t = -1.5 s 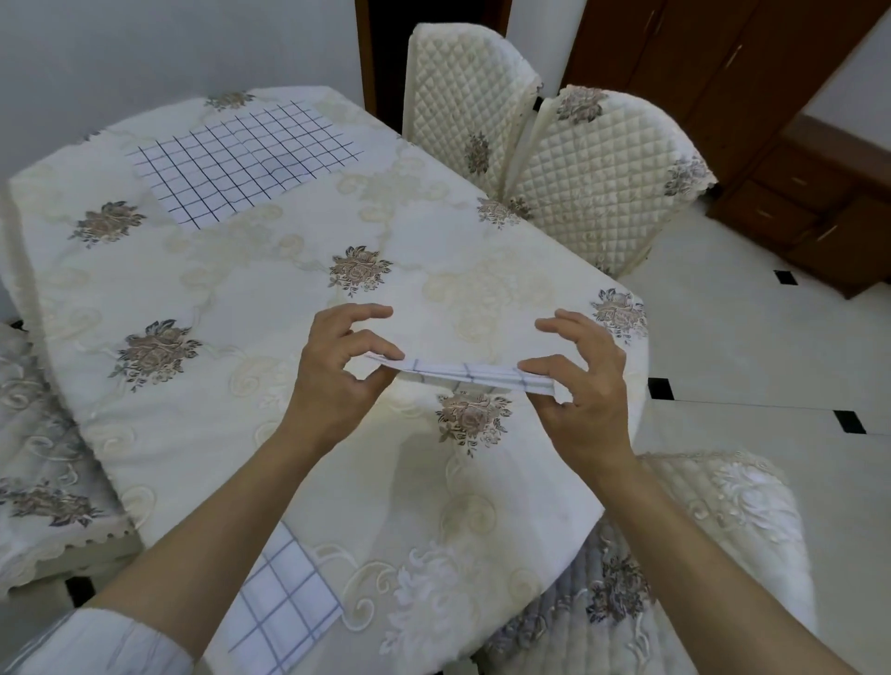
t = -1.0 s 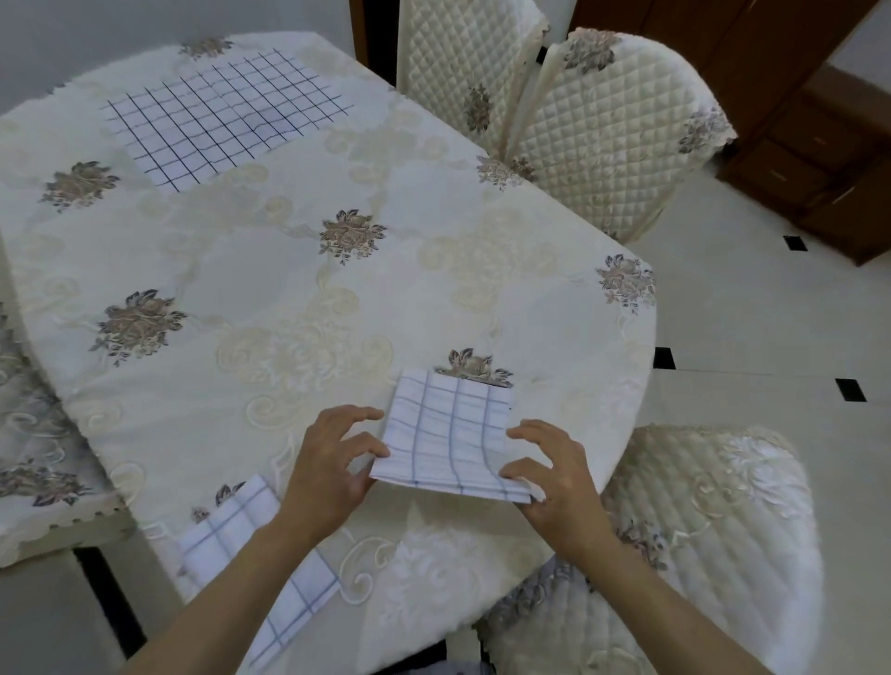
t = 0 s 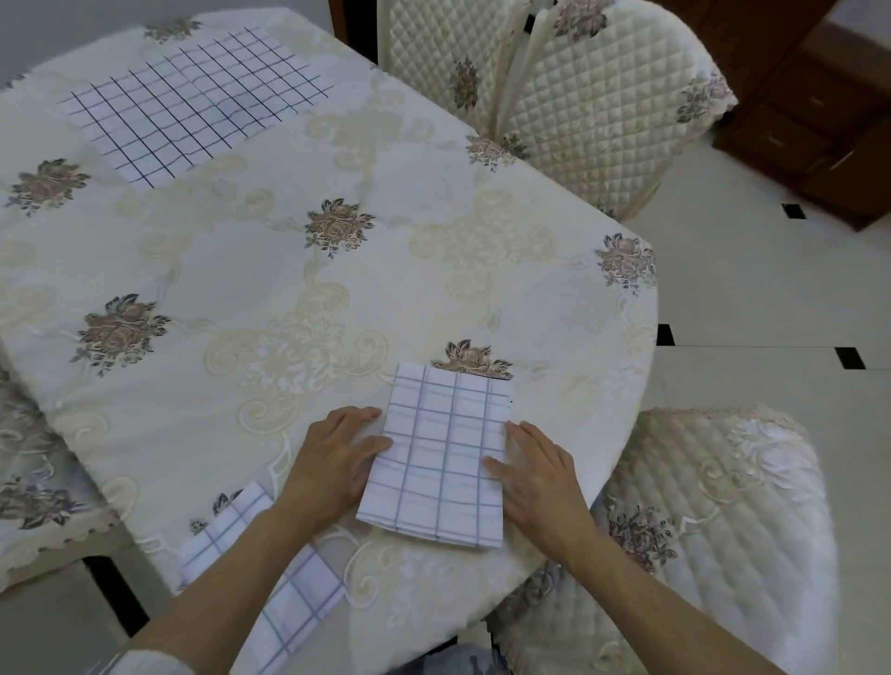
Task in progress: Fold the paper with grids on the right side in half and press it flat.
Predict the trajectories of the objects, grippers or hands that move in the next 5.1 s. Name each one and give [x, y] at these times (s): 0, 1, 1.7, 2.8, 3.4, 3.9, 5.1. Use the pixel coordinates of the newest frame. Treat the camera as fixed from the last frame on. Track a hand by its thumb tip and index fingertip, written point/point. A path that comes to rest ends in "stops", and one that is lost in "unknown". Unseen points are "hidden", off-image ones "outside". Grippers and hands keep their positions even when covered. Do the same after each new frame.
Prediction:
white grid-patterned paper: [439, 452] [450, 411] [451, 410] [447, 409] [453, 411] [461, 408] [420, 407]
left hand: [381, 458]/[385, 448] [390, 423]/[382, 435] [388, 422]/[388, 395] [403, 409]/[391, 366] [425, 445]/[407, 405] [411, 456]/[429, 433] [390, 393]/[391, 400]
right hand: [495, 483]/[490, 465] [497, 443]/[502, 464] [498, 443]/[511, 445] [486, 416]/[507, 375] [467, 446]/[492, 406] [456, 454]/[488, 403] [451, 405]/[447, 402]

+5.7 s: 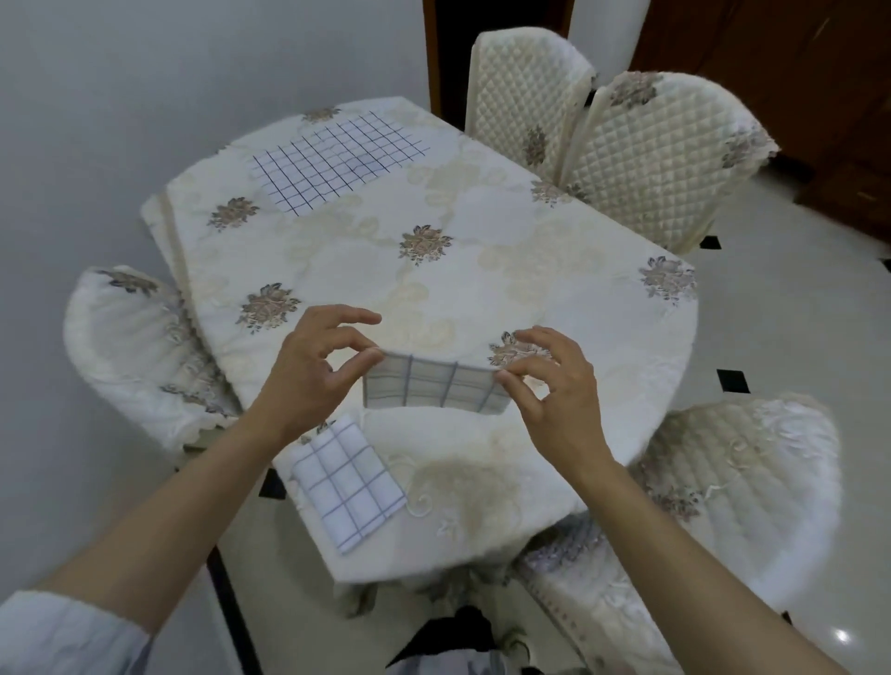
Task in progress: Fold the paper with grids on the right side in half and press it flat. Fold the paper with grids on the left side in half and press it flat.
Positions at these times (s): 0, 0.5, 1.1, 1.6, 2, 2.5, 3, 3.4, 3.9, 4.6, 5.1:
white grid-patterned paper: [436, 383] [389, 398] [291, 379] [290, 365] [264, 382] [287, 390] [302, 400] [309, 401] stops
left hand: [379, 347]/[378, 356] [312, 355]/[313, 363] [235, 321]/[224, 333] [259, 304]/[247, 312] [250, 317]/[230, 319] [276, 327]/[266, 330] [289, 340]/[283, 340] [281, 319]/[291, 303] [242, 237]/[252, 226] [173, 192]/[181, 179] [185, 163]/[196, 153]
right hand: [501, 369]/[503, 377] [455, 381]/[454, 387] [346, 373]/[341, 384] [325, 373]/[324, 377] [288, 387]/[281, 395] [310, 397]/[303, 405] [329, 404]/[329, 408] [319, 365]/[349, 358] [259, 277]/[292, 268] [215, 232]/[239, 220] [196, 193]/[216, 181]

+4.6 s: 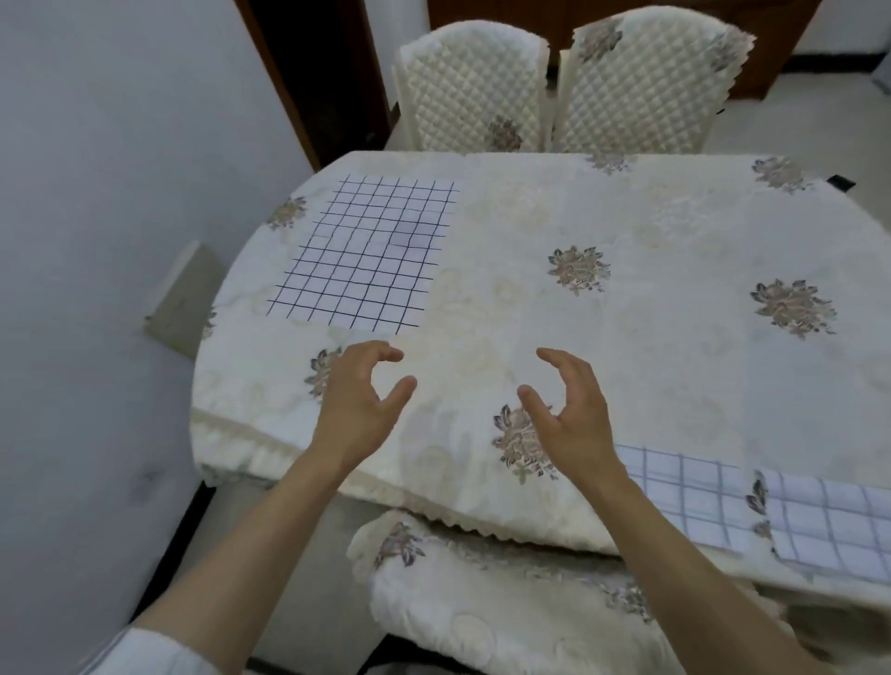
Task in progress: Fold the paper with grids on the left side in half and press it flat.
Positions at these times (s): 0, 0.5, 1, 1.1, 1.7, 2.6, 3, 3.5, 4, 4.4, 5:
white paper with dark grid: [369, 249] [369, 249] [369, 249] [369, 249] [369, 249] [369, 249] [369, 249] [368, 251] [353, 242] [327, 250] [298, 272]
left hand: [410, 380]/[401, 358] [339, 341]/[339, 320] [235, 300]/[236, 284] [231, 300]/[232, 284] [212, 290]/[210, 276] [255, 318]/[271, 291] [268, 321]/[277, 302] [262, 319]/[268, 309] [249, 281]/[250, 281] [216, 282]/[212, 277] [172, 284]/[177, 292]
right hand: [524, 387]/[535, 353] [416, 365]/[433, 332] [281, 338]/[304, 310] [291, 332]/[311, 304] [308, 297]/[326, 275] [303, 311]/[325, 296] [310, 316]/[333, 300] [316, 321]/[336, 307] [309, 311]/[316, 296] [319, 315]/[317, 308] [284, 336]/[279, 334]

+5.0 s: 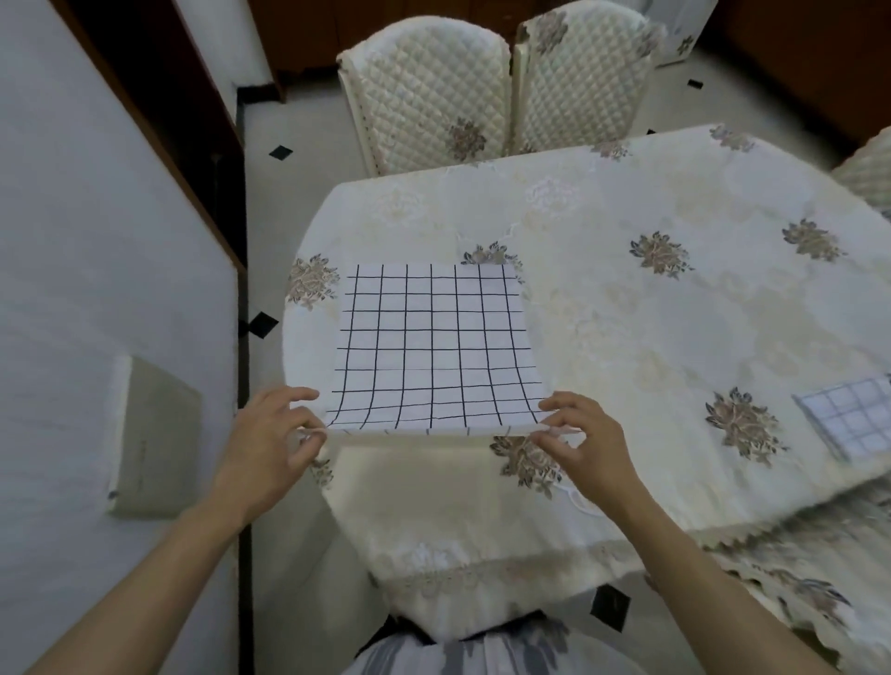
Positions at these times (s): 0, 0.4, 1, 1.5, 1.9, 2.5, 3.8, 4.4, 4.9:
white paper with dark grid: [433, 351] [436, 375] [427, 358] [429, 347] [427, 346] [429, 349] [428, 335] stops
left hand: [321, 435]/[318, 442] [310, 469]/[303, 473] [324, 356]/[312, 357] [335, 297]/[333, 301] [348, 291]/[344, 290] [351, 292]/[346, 291] [391, 366]/[379, 337] [386, 419]/[381, 393] [336, 415]/[325, 399]
right hand: [533, 435]/[541, 436] [547, 443]/[550, 443] [528, 356]/[531, 353] [519, 296]/[519, 297] [512, 294]/[515, 305] [513, 291]/[512, 294] [457, 368]/[467, 337] [468, 413]/[471, 385] [513, 414]/[526, 398]

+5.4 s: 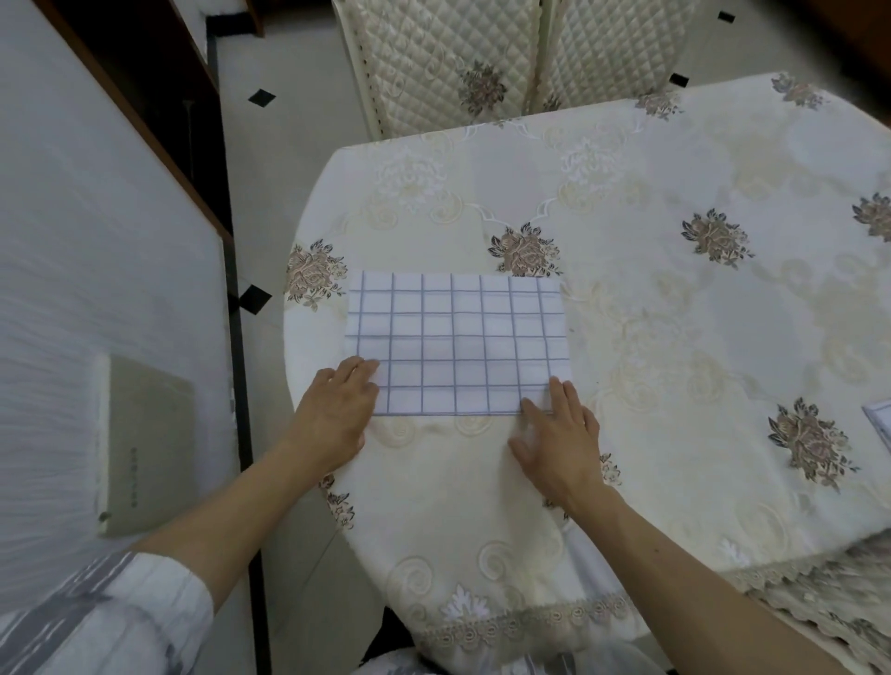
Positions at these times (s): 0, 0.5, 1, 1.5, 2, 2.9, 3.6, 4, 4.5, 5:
white paper with dark grid: [455, 342] [455, 345] [485, 344] [518, 363] [543, 403] [550, 421] [550, 399] [547, 392] stops
left hand: [338, 444]/[352, 414] [362, 408]/[361, 405] [460, 406]/[459, 405] [433, 420]/[428, 415] [441, 464]/[434, 461] [466, 474]/[476, 474] [494, 355]/[495, 344] [505, 337]/[495, 334] [494, 334]/[486, 335] [493, 328]/[484, 332]
right hand: [514, 434]/[526, 398] [505, 429]/[522, 393] [466, 414]/[468, 403] [535, 419]/[540, 425] [612, 471]/[629, 481] [601, 502]/[601, 473] [609, 462]/[608, 472] [609, 463]/[612, 475] [613, 455]/[617, 474] [608, 450]/[619, 470]

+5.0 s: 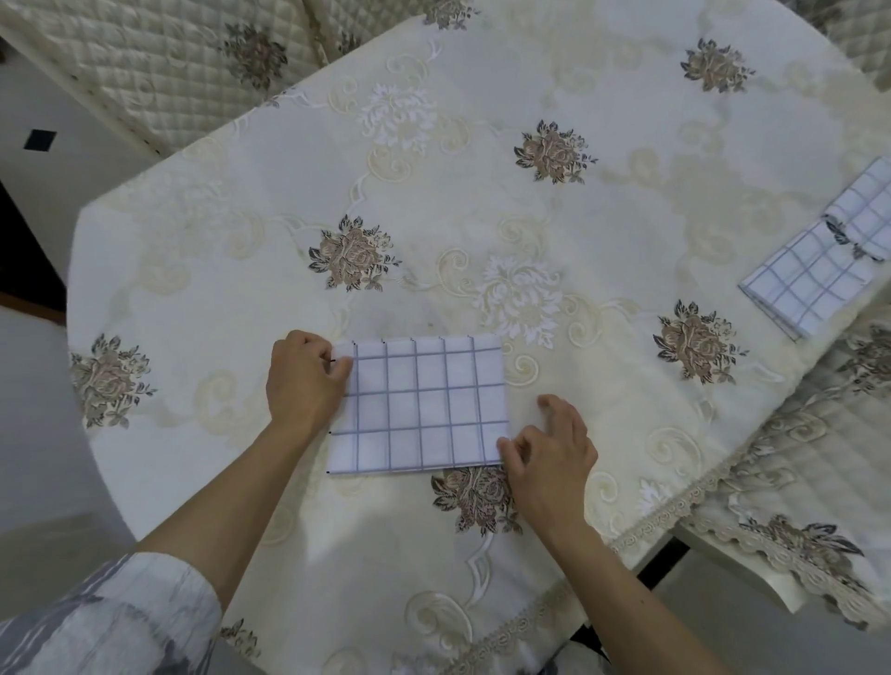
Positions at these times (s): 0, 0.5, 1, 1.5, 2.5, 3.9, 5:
left hand: [341, 360]/[331, 372] [343, 368]/[336, 373] [443, 475]/[406, 429] [427, 463]/[388, 423] [333, 471]/[291, 426] [330, 471]/[297, 434] [489, 484]/[477, 439]
right hand: [505, 443]/[519, 463] [499, 444]/[490, 429] [477, 461]/[489, 425] [476, 464]/[489, 425] [425, 496]/[420, 451] [511, 484]/[510, 445] [516, 442]/[503, 398]

